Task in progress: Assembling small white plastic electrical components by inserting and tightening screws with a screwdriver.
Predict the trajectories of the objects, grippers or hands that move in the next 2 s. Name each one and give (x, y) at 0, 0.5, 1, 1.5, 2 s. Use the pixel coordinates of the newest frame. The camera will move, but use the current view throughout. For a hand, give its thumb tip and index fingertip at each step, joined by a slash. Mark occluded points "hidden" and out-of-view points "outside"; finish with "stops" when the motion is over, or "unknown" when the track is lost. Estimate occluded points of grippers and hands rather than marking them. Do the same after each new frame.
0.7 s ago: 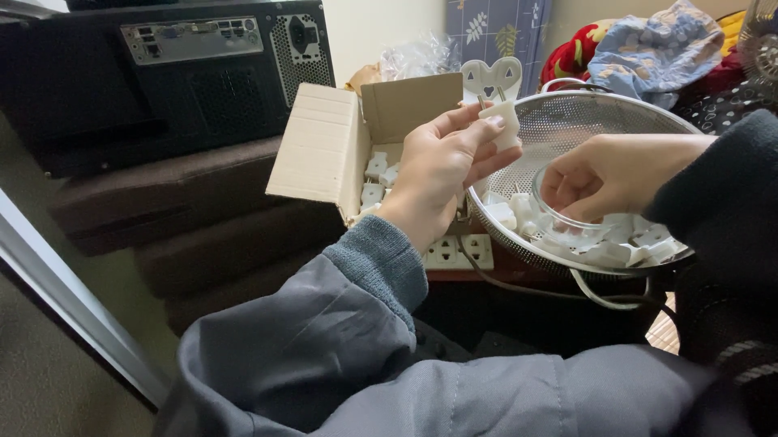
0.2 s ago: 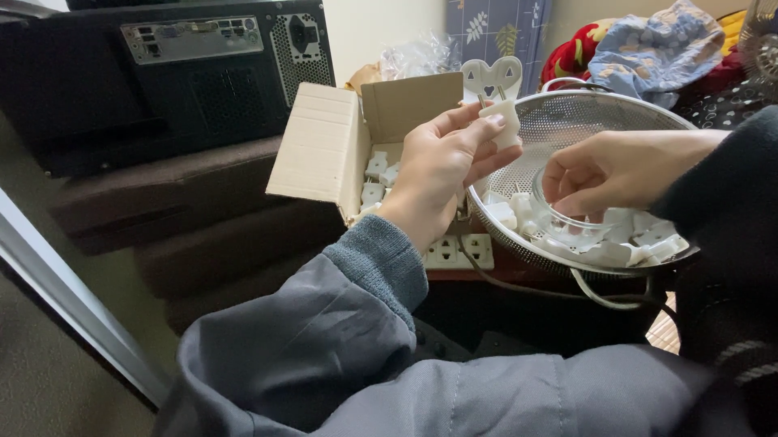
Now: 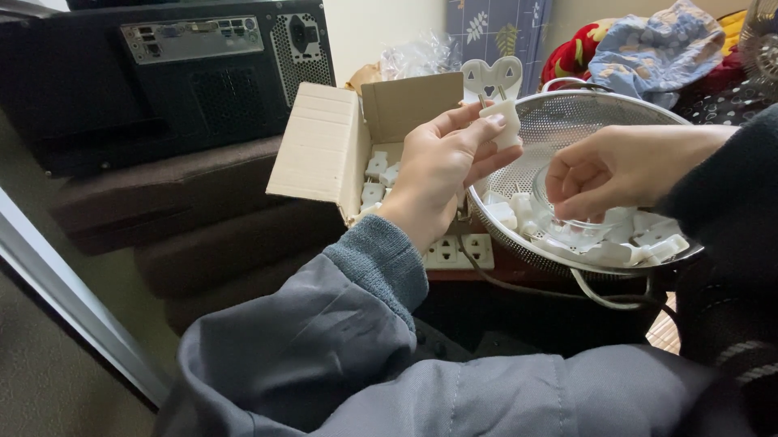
white plastic two-pin plug: (503, 123) (504, 124) (504, 127) (518, 134) (520, 137)
left hand: (494, 121)/(494, 108) (493, 122)/(494, 110) (497, 127)/(494, 113) (519, 149)/(512, 127) (516, 145)/(513, 137)
right hand: (560, 218)/(564, 217) (562, 217)/(566, 217) (565, 162)/(558, 157) (540, 136)/(541, 127) (544, 139)/(541, 131)

